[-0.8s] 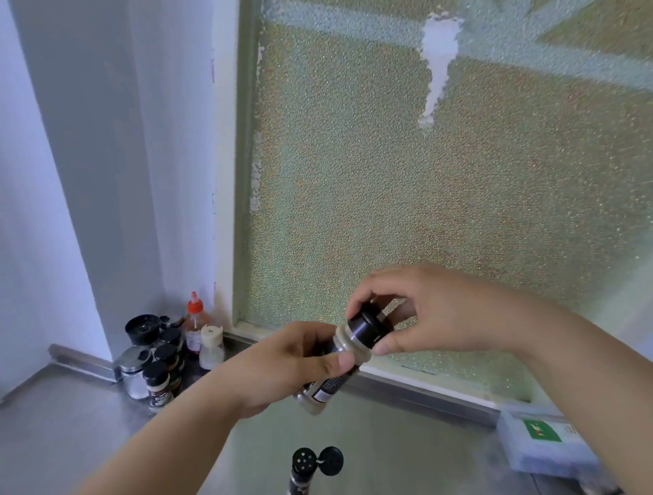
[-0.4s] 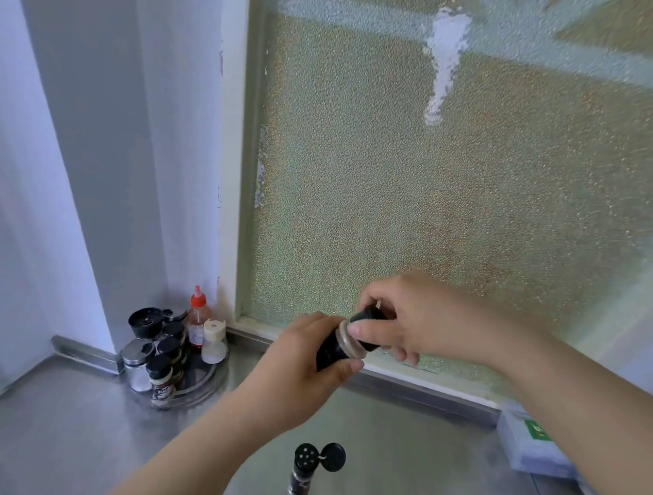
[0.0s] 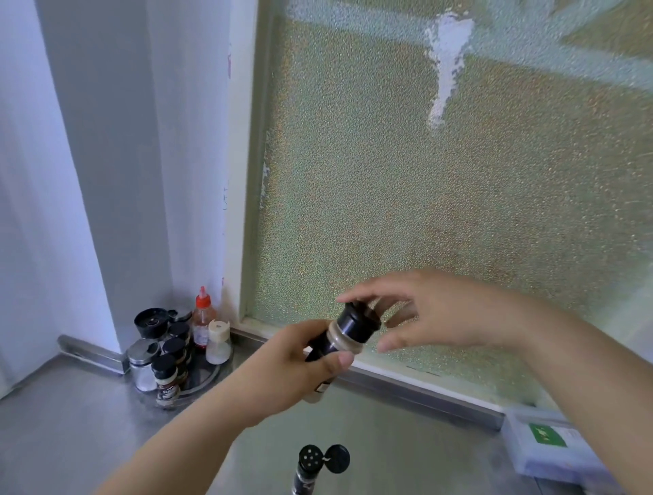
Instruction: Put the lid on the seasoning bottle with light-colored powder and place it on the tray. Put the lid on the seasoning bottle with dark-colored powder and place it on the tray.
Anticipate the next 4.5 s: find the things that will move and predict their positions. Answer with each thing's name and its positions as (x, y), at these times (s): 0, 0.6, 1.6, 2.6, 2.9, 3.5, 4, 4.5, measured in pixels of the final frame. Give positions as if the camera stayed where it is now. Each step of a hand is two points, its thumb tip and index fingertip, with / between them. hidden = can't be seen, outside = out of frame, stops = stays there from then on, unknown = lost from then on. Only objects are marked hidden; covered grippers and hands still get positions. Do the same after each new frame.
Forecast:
black-capped seasoning bottle with light powder: (337, 347) (321, 334) (207, 379) (190, 375) stops
black-capped seasoning bottle with dark powder: (307, 473) (307, 473) (307, 473) (307, 473) (305, 470) (366, 391) (378, 374) (321, 377)
left hand: (356, 354)/(347, 357) (340, 345)/(334, 336) (196, 400)/(172, 369) (257, 465)/(268, 433) (313, 491)/(320, 453) (391, 380)/(384, 376) (404, 385)/(393, 363) (343, 379)/(336, 373)
right hand: (366, 353)/(326, 297) (345, 334)/(321, 302) (197, 377)/(195, 350) (283, 391)/(287, 359) (361, 454)/(359, 424) (418, 386)/(419, 349) (425, 353)/(422, 327) (330, 386)/(316, 352)

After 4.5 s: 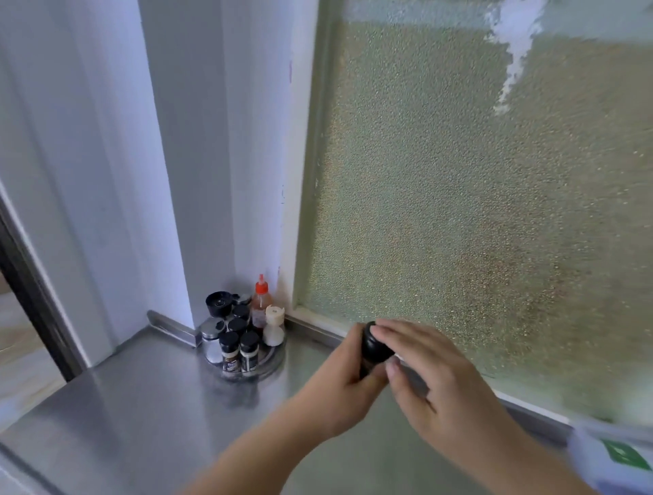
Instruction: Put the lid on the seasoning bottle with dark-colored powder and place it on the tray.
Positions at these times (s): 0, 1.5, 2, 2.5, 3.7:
black-capped seasoning bottle with dark powder: (372, 354) (587, 403) (579, 413) (455, 383) (267, 342)
left hand: (394, 357)/(387, 350) (629, 443)/(615, 409) (619, 452)/(605, 424) (486, 397)/(475, 392) (204, 338)/(202, 318)
right hand: (381, 359)/(368, 329) (632, 430)/(590, 357) (611, 432)/(585, 386) (456, 363)/(463, 358) (263, 344)/(260, 328)

